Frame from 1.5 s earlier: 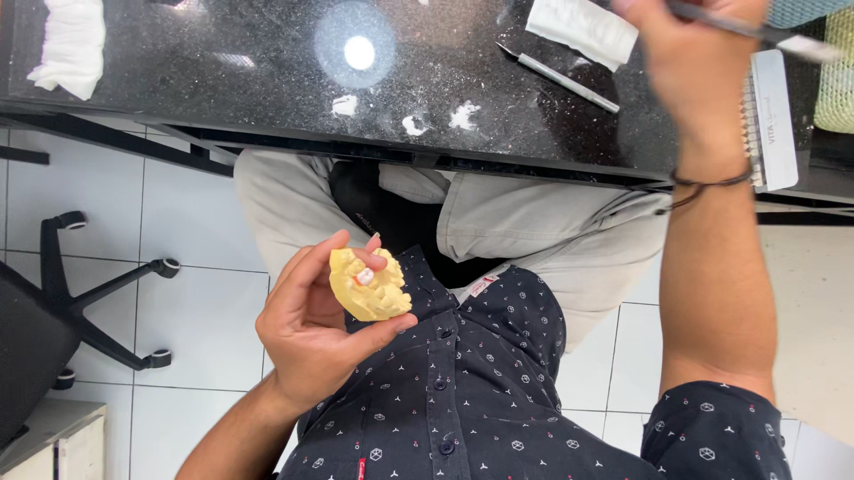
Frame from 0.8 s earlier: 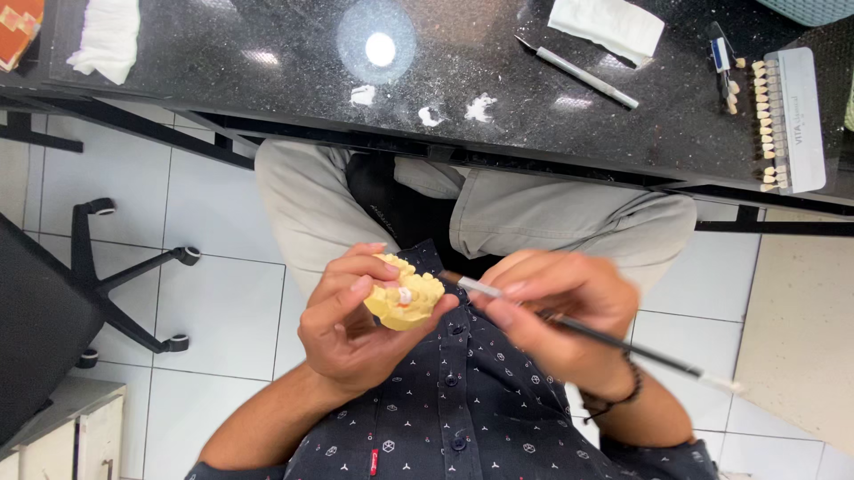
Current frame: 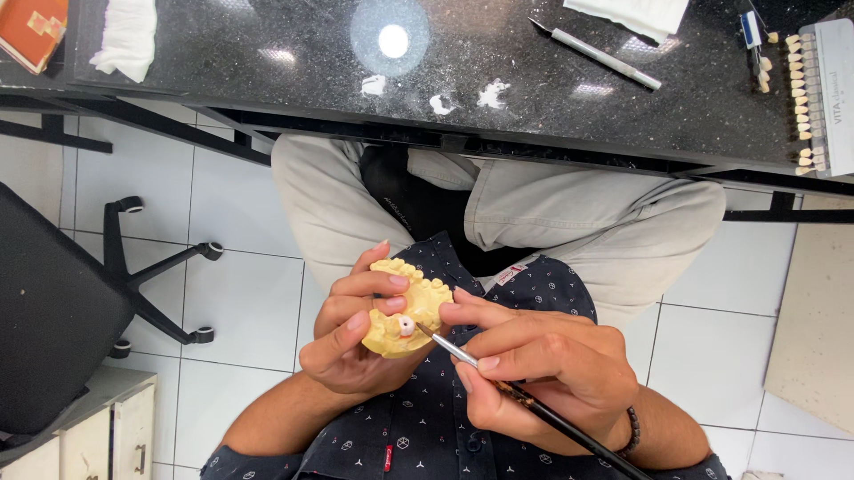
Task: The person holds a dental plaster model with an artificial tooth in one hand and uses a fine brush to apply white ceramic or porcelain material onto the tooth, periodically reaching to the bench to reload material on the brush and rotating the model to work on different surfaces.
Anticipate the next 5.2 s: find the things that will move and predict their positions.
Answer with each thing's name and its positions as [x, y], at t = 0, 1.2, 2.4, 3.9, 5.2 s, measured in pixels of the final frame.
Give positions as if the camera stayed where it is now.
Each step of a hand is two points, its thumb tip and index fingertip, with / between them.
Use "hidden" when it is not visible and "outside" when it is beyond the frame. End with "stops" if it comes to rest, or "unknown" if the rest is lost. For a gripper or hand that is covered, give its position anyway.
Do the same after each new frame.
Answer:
fine brush with black handle: [531, 403] [533, 412] [533, 411] [526, 417] [590, 406]
left hand: [455, 328]/[365, 318] [450, 340]/[368, 324] [446, 338]/[367, 324] [449, 340]/[365, 330] [462, 333]/[364, 292]
right hand: [456, 361]/[489, 359] [467, 373]/[494, 371] [465, 376]/[488, 373] [462, 384]/[488, 377] [510, 372]/[531, 360]

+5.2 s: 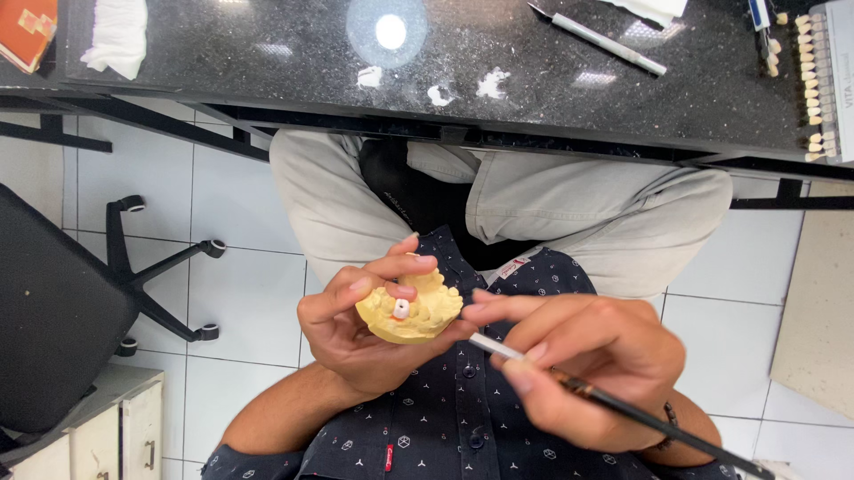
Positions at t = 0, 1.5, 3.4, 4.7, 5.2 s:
yellow dental plaster model: [408, 303] [407, 301] [357, 235] [378, 308] [378, 317]
fine brush with black handle: [600, 397] [548, 388] hidden [596, 420] [521, 431]
left hand: [466, 325]/[366, 284] [454, 316]/[364, 295] [309, 232]/[382, 180] [433, 283]/[320, 334] [436, 293]/[326, 342]
right hand: [517, 364]/[539, 351] [461, 338]/[484, 333] unknown

